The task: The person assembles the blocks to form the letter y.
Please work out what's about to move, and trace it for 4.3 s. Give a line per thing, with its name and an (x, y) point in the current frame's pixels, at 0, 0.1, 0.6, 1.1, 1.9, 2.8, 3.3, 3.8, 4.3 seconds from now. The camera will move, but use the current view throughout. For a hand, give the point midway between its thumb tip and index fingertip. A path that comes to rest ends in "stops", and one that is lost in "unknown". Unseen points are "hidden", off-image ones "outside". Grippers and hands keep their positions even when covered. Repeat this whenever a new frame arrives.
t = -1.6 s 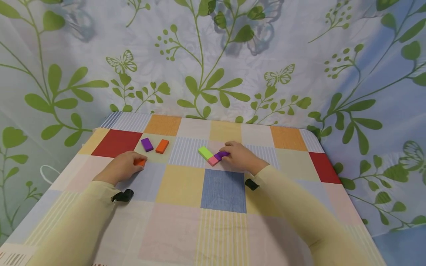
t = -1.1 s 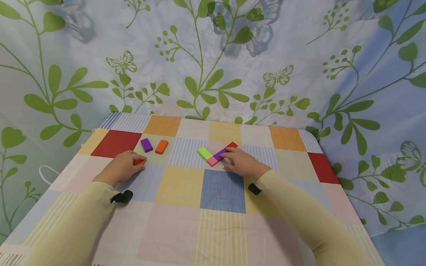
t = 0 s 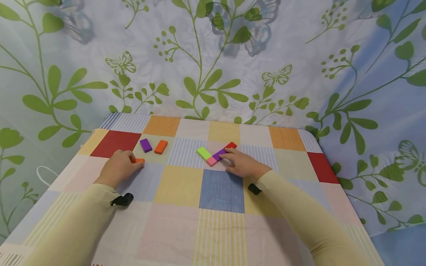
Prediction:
orange block: (138, 161) (138, 161) (137, 161) (138, 158) (160, 148) (191, 142) (195, 144) stops
left hand: (141, 166) (141, 166) (140, 166) (142, 162) (164, 150) (195, 144) (199, 146) stops

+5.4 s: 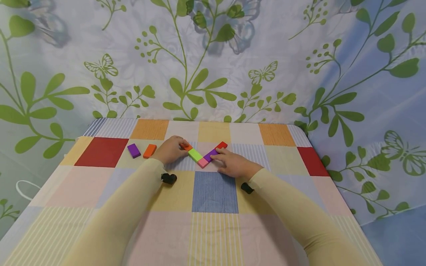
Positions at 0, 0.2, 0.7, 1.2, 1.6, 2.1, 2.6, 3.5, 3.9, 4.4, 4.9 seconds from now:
orange block: (150, 151) (150, 151) (149, 151) (149, 152) (149, 152) (150, 151) (151, 152) (163, 156) (170, 161) (177, 167) (185, 170)
left hand: (191, 150) (190, 151) (167, 150) (155, 154) (154, 154) (154, 154) (157, 154) (169, 159) (176, 163) (183, 169) (192, 174)

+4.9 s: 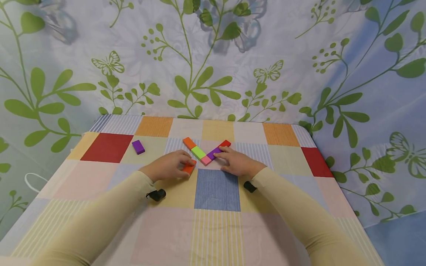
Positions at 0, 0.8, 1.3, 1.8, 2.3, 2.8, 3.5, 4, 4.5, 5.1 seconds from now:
orange block: (189, 168) (197, 172) stops
left hand: (195, 171) (203, 176) (202, 174) (204, 175) (204, 175) (204, 174) (195, 168) (164, 154) (145, 151) (141, 153)

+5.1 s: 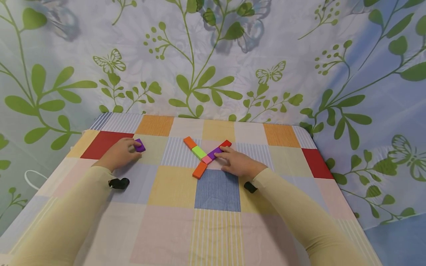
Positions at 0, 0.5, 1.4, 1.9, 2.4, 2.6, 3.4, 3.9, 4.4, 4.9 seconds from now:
purple block: (139, 146) (139, 146) (140, 145) (143, 146) (158, 150) (164, 152) (187, 172) (192, 182) stops
left hand: (142, 152) (142, 152) (143, 151) (145, 151) (159, 155) (165, 157) (187, 178) (192, 188) stops

